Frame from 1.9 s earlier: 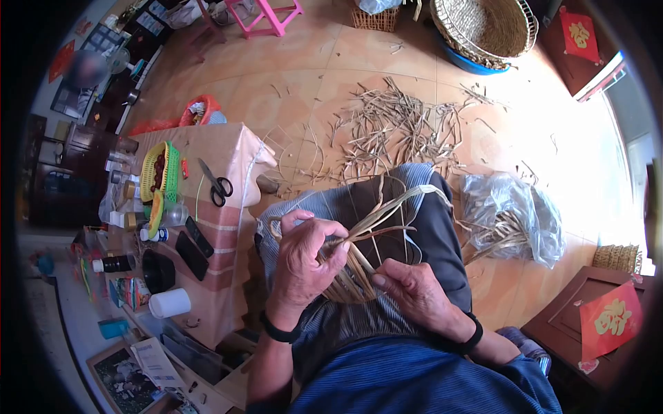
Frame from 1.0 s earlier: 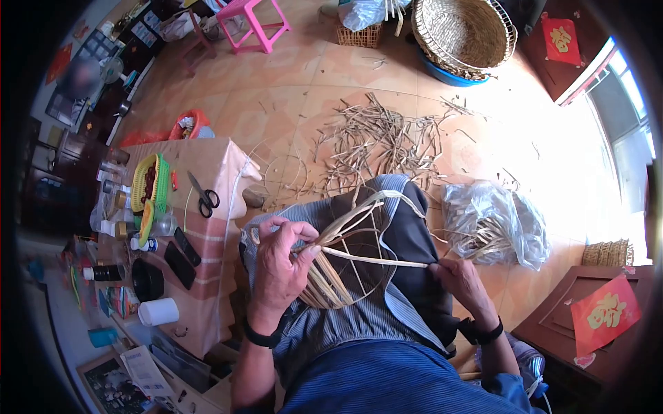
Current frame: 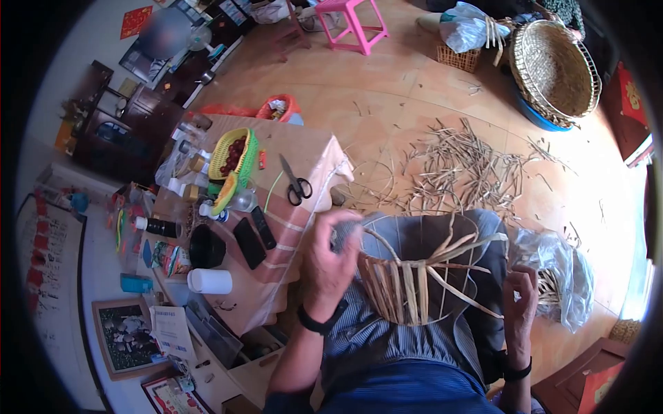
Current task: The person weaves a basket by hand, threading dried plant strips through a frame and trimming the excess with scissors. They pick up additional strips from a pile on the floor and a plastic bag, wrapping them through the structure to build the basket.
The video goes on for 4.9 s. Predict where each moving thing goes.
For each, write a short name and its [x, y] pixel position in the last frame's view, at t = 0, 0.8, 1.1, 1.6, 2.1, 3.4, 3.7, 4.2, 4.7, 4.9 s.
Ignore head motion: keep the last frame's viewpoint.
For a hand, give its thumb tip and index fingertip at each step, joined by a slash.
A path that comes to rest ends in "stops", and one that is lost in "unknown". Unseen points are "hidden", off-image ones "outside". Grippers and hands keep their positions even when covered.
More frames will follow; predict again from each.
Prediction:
partly woven wire-frame basket: [409, 277] [409, 277] [409, 277] [409, 277] [429, 286] [425, 291] [428, 291] [401, 268] stops
black-handled scissors: [294, 181] [291, 186] [421, 247] [528, 293] [496, 312] [448, 273] [445, 276] [459, 284] [485, 258] [440, 250]
bunch of excess strip ends: [461, 246] [461, 246] [461, 246] [461, 246] [462, 223] [478, 241] [478, 239] [464, 129] hidden hidden
left hand: [360, 228]/[352, 216] [299, 203]/[295, 199] [404, 315]/[402, 311] [443, 288]/[439, 219] [450, 255]/[447, 221] [470, 250]/[476, 232] [467, 249]/[474, 232] [459, 155]/[451, 139] [479, 288]/[473, 254] [456, 281]/[442, 256]
right hand: [507, 283]/[509, 280] [508, 287]/[513, 284] [469, 327]/[475, 285] [516, 320]/[509, 288] [480, 344]/[480, 311] [454, 308]/[460, 267] [450, 309]/[455, 278] [456, 315]/[466, 285] [473, 295]/[490, 270] [444, 294]/[456, 254]

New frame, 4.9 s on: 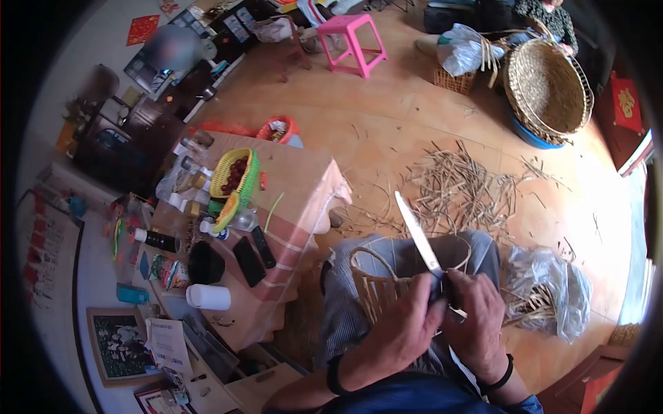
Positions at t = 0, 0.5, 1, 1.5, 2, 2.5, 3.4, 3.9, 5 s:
partly woven wire-frame basket: [394, 285] [394, 285] [398, 285] [428, 288] [439, 293] [429, 305] [442, 292] [434, 289] [428, 285]
black-handled scissors: [435, 269] [296, 218] [296, 206] [292, 214] stops
long narrow dried plant strip: [448, 305] [451, 307] [439, 302] [432, 297] [428, 300] [460, 314] [466, 316] stops
wide pale dried plant strip: hidden hidden hidden hidden hidden hidden [483, 298] [483, 298] [477, 328]
left hand: [450, 296]/[436, 274] [288, 224]/[290, 223] [289, 205]/[287, 197] [418, 284]/[424, 268] [424, 277]/[421, 269] [427, 281]/[417, 274] [413, 277]/[413, 276] [417, 277]/[412, 273] [412, 275]/[409, 272]
right hand: [439, 309]/[450, 272] [452, 317]/[458, 307] [441, 310]/[448, 300] [434, 305]/[437, 303] [437, 309]/[434, 315] [446, 263]/[436, 285] [504, 319]/[499, 329] [500, 329]/[500, 326] [496, 340]/[504, 337]

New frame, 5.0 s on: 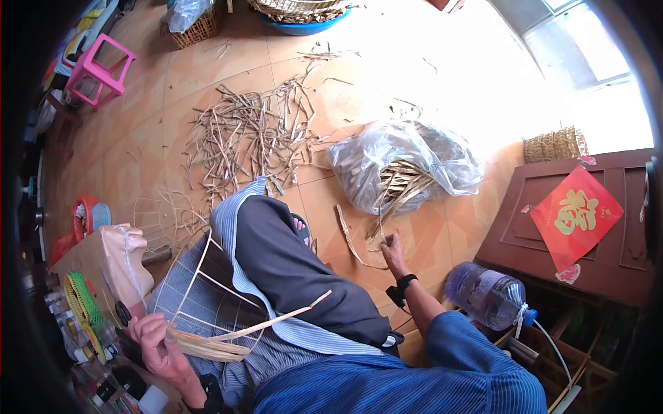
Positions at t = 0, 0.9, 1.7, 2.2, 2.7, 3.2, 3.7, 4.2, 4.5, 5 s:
partly woven wire-frame basket: [207, 307] [185, 308] [187, 333] [181, 348] [182, 350] [182, 353] [180, 354] [183, 348] stops
long narrow dried plant strip: [267, 323] [267, 323] [267, 323] [267, 323] [267, 323] [212, 312] [168, 298] [177, 296] [205, 309] [210, 322]
wide pale dried plant strip: [352, 248] [349, 233] [225, 286] [194, 311] [197, 302] [197, 295] [184, 308] [188, 305] [198, 285] [203, 282]
left hand: [168, 329]/[165, 327] [169, 327]/[166, 323] [182, 332]/[167, 332] [174, 337]/[164, 334] [168, 330]/[162, 333] [163, 328]/[159, 332] [158, 333]/[153, 327] [169, 329]/[161, 331] stops
right hand: [382, 245]/[388, 237] [344, 225]/[342, 217] [204, 312]/[196, 304] [194, 330]/[191, 321] [191, 325]/[189, 323] [219, 342]/[198, 335] [150, 309]/[148, 298] [145, 299]/[145, 290] [199, 338]/[183, 327] [202, 346]/[212, 342]

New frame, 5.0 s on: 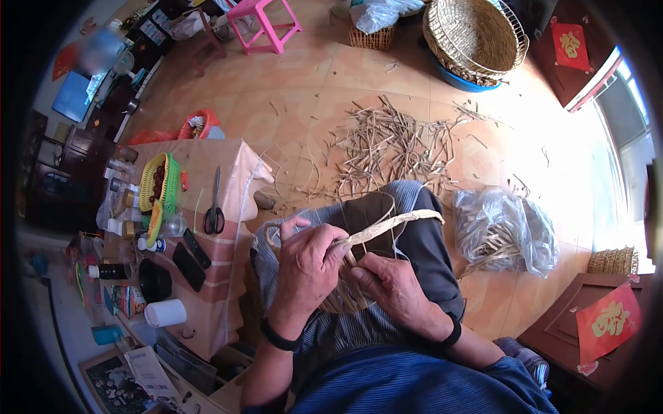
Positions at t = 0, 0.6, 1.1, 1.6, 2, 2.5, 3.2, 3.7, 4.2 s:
long narrow dried plant strip: [354, 264] [372, 263] [348, 202] hidden hidden hidden [353, 257] [382, 257] [374, 140]
wide pale dried plant strip: [392, 223] [382, 228] [374, 225] [364, 231] [373, 220] [351, 188] [348, 195] [344, 198] [363, 216]
left hand: [349, 241]/[343, 239] [348, 239]/[343, 239] [343, 245]/[339, 229] [346, 242]/[343, 234] [347, 245]/[342, 223] [346, 232]/[342, 219] [347, 239]/[350, 228] [344, 242]/[345, 227] [348, 233]/[337, 241]
right hand: [353, 276]/[365, 276] [374, 266]/[379, 288] [342, 170]/[353, 174] [366, 240]/[371, 222] [369, 232]/[365, 216] [353, 215]/[363, 199] [348, 267]/[357, 261] [369, 237]/[381, 266] [368, 264]/[368, 246]

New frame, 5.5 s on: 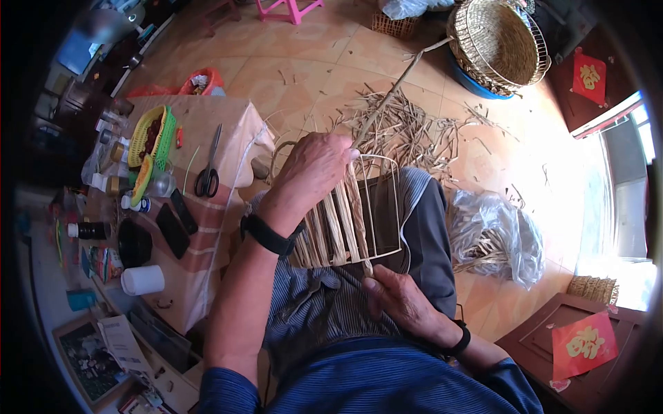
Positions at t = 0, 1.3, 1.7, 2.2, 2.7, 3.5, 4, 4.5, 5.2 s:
partly woven wire-frame basket: [342, 215] [356, 261] [345, 252] [343, 250] [347, 245] [354, 248] [344, 254] [339, 251] [352, 250]
long narrow dried plant strip: [392, 93] [392, 93] [392, 93] [344, 154] [336, 135] [394, 186] [384, 197] hidden hidden
wide pale dried plant strip: [359, 228] [353, 223] [357, 199] [384, 229] [360, 147] [402, 177] [407, 187] [388, 192] [360, 199]
left hand: [355, 151]/[336, 158] [338, 226]/[334, 221] [341, 211]/[336, 213] [343, 208]/[334, 179] [342, 211]/[329, 170] [346, 213]/[352, 195] [348, 214]/[359, 199] [347, 233]/[359, 209] [350, 241]/[349, 220]
right hand: [365, 283]/[371, 292] [345, 190]/[342, 225] [384, 166]/[363, 212] [351, 205]/[358, 183] [332, 175]/[349, 180] [442, 169]/[427, 147] [357, 242]/[368, 220] [346, 256]/[364, 242] [364, 257]/[375, 245]

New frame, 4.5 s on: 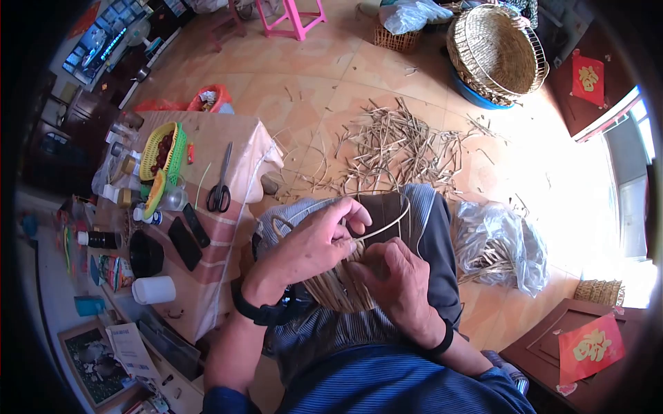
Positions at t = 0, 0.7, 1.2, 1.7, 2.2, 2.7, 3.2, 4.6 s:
partly woven wire-frame basket: [347, 264] [359, 262] [358, 264] [358, 265] [360, 263] [363, 265] [366, 266] [359, 261]
long narrow dried plant strip: hidden hidden [375, 272] [383, 278] [376, 217] [368, 168] [357, 222] [373, 255]
wide pale dried plant strip: [392, 208] [365, 216] [371, 273] [380, 278] [493, 191] [358, 178] [356, 215] [370, 253]
left hand: [354, 246]/[365, 224] [356, 254]/[355, 235] [349, 256]/[350, 243] [354, 262]/[357, 242] [361, 251]/[350, 240] [358, 249]/[344, 219] [360, 249]/[360, 238] [358, 251]/[364, 230]
right hand: [353, 268]/[369, 255] [370, 269]/[380, 258] [382, 280]/[378, 292] [398, 285]/[396, 307] [479, 211]/[443, 255] [351, 215]/[361, 218] [354, 201]/[363, 194] [377, 269]/[385, 266]

